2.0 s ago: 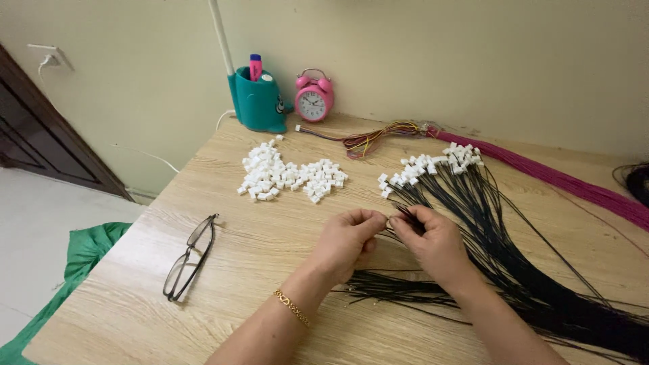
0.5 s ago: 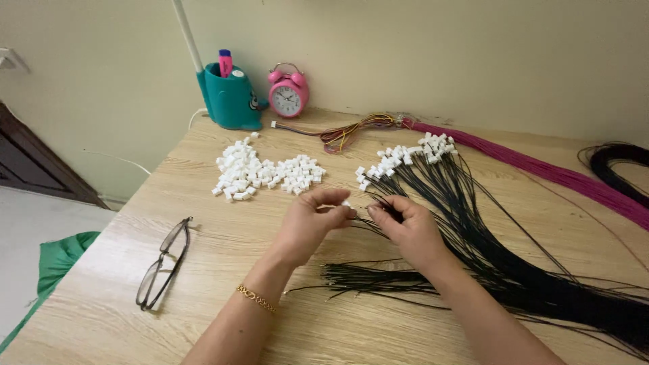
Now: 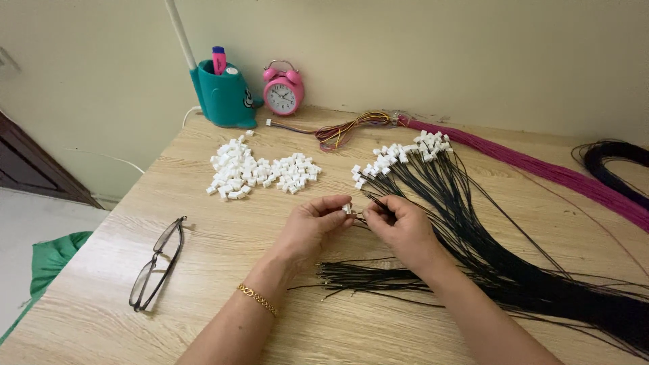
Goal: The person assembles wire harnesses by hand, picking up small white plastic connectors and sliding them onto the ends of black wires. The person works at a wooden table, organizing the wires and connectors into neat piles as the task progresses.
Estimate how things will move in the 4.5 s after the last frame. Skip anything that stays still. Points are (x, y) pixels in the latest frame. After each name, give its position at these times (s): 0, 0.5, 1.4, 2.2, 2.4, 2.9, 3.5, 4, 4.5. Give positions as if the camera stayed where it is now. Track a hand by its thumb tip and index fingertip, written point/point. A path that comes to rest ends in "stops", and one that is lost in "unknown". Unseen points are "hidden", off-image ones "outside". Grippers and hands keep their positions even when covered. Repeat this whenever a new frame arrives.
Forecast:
small bunch of black wires: (386, 213) (385, 214) (384, 216) (369, 208) (368, 210) (367, 208) (381, 213) stops
left hand: (347, 216)/(349, 200) (350, 217)/(351, 203) (358, 216)/(356, 203) (359, 207)/(355, 194) (354, 206)/(355, 199) (366, 214)/(352, 212) (357, 209)/(359, 208) (285, 196)/(288, 187) (306, 205)/(303, 209)

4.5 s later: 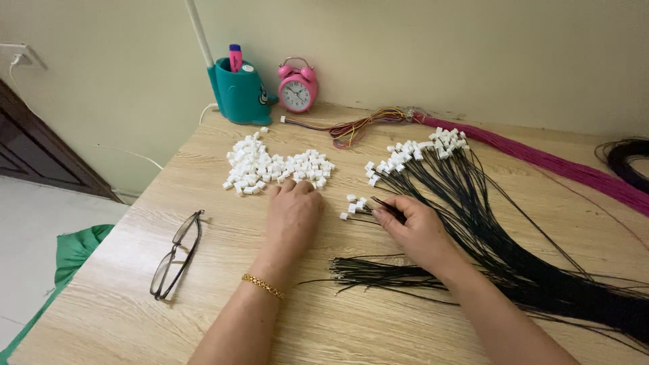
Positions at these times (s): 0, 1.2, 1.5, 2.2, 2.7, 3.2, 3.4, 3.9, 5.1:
left hand: (320, 201)/(316, 205) (353, 198)/(358, 197) (357, 200)/(361, 200) (356, 200)/(361, 201) (358, 201)/(360, 202) (363, 203)/(362, 206) (364, 205)/(364, 209) (363, 205)/(363, 197) (307, 197)/(313, 188)
right hand: (375, 215)/(377, 213) (375, 216)/(377, 211) (374, 215)/(377, 211) (375, 214)/(377, 209) (376, 216)/(378, 212) (373, 219)/(375, 212) (371, 219)/(374, 212) (383, 203)/(379, 207) (381, 212)/(381, 207)

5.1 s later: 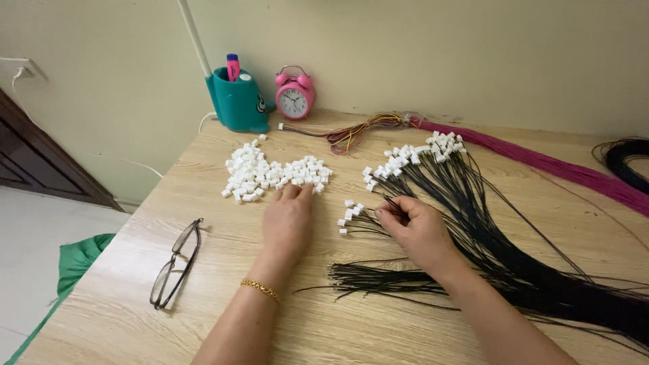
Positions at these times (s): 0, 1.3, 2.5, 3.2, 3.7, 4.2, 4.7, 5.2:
small bunch of black wires: (399, 214) (397, 213) (396, 216) (393, 218) (393, 214) (378, 211) (392, 215) (396, 214)
left hand: (305, 203)/(311, 194) (354, 205)/(356, 199) (352, 208)/(360, 202) (359, 212)/(366, 205) (359, 211)/(364, 204) (367, 206)/(365, 193) (363, 208)/(366, 204) (365, 209)/(364, 207)

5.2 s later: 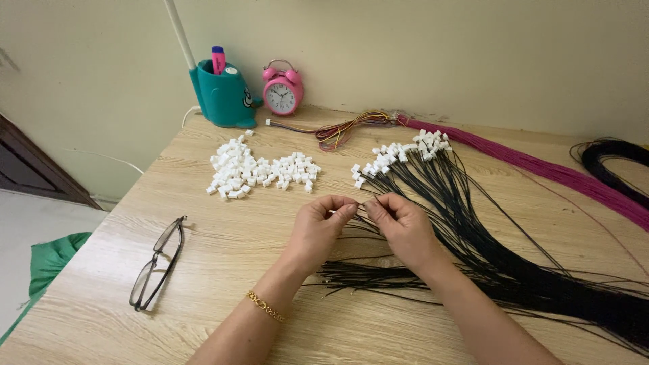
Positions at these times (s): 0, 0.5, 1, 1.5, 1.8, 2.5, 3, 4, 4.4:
small bunch of black wires: (385, 211) (383, 212) (385, 208) (387, 207) (386, 210) (384, 215) (380, 218) (376, 227) (375, 227)
small white plastic connector: hidden hidden (309, 183) (313, 184) (343, 201) (350, 209) (355, 214) hidden hidden
left hand: (355, 206)/(354, 203) (358, 209)/(355, 205) (307, 188)/(307, 177) (321, 189)/(319, 183) (338, 191)/(343, 199) (345, 198)/(352, 202) (351, 202)/(355, 207) (319, 186)/(312, 175) (314, 185)/(315, 179)
right hand: (369, 204)/(366, 214) (364, 210)/(364, 211) (373, 202)/(367, 207) (370, 205)/(366, 208) (366, 210)/(365, 213) (362, 217)/(366, 222) (361, 219)/(366, 222) (382, 197)/(379, 197) (370, 204)/(367, 202)

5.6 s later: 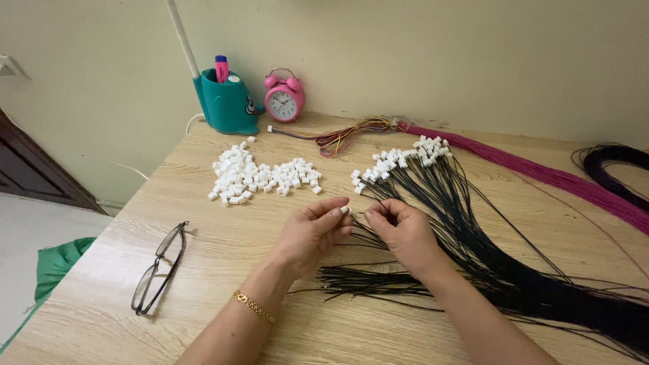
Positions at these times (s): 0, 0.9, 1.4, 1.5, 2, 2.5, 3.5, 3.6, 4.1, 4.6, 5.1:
small white plastic connector: (316, 190) (316, 190) (316, 190) (316, 190) (316, 190) (316, 190) (316, 190) (316, 190) (316, 190) (326, 197) (337, 204)
left hand: (341, 214)/(347, 203) (343, 217)/(349, 203) (340, 209)/(349, 207) (339, 208)/(349, 208) (344, 211)/(352, 210) (346, 212)/(352, 208) (352, 216)/(357, 215) (353, 217)/(356, 215) (312, 193)/(315, 184) (323, 190)/(319, 188) (332, 204)/(341, 196)
right hand: (365, 214)/(367, 214) (365, 213)/(365, 213) (362, 216)/(363, 217) (362, 218)/(363, 217) (362, 221)/(364, 221) (364, 221)/(366, 221) (361, 221)/(360, 223) (360, 221)/(360, 223) (387, 198)/(383, 195) (374, 201)/(369, 201) (367, 213)/(363, 214)

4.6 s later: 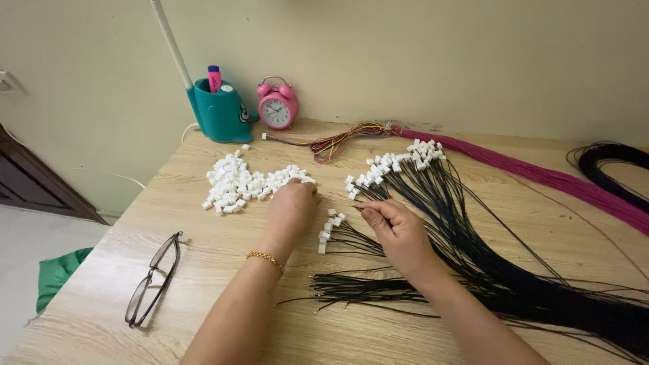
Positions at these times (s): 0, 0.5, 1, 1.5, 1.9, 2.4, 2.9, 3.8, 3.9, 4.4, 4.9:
small bunch of black wires: (365, 241) (357, 242) (359, 246) (360, 246) (359, 249) (359, 248) (359, 249) (352, 249) (353, 246) (360, 239) (386, 194)
small white plastic connector: (319, 203) (329, 210) (342, 218) (342, 220) (344, 218) (339, 218) (341, 219) (345, 223) (343, 220) hidden hidden
left hand: (317, 196)/(313, 194) (323, 211)/(332, 202) (334, 219)/(342, 210) (337, 221)/(344, 211) (336, 217)/(347, 208) (334, 219)/(341, 209) (336, 221)/(344, 212) (342, 220)/(345, 216) (340, 219)/(342, 213) (316, 214)/(317, 207) (309, 212)/(309, 200)
right hand: (364, 207)/(359, 207) (357, 220)/(354, 221) (353, 225)/(352, 222) (359, 224)/(358, 224) (354, 228)/(354, 228) (354, 229)/(356, 228) (355, 229)/(357, 229) (349, 231)/(349, 231) (348, 229)/(348, 223) (362, 250)/(372, 246) (387, 203)/(397, 204)

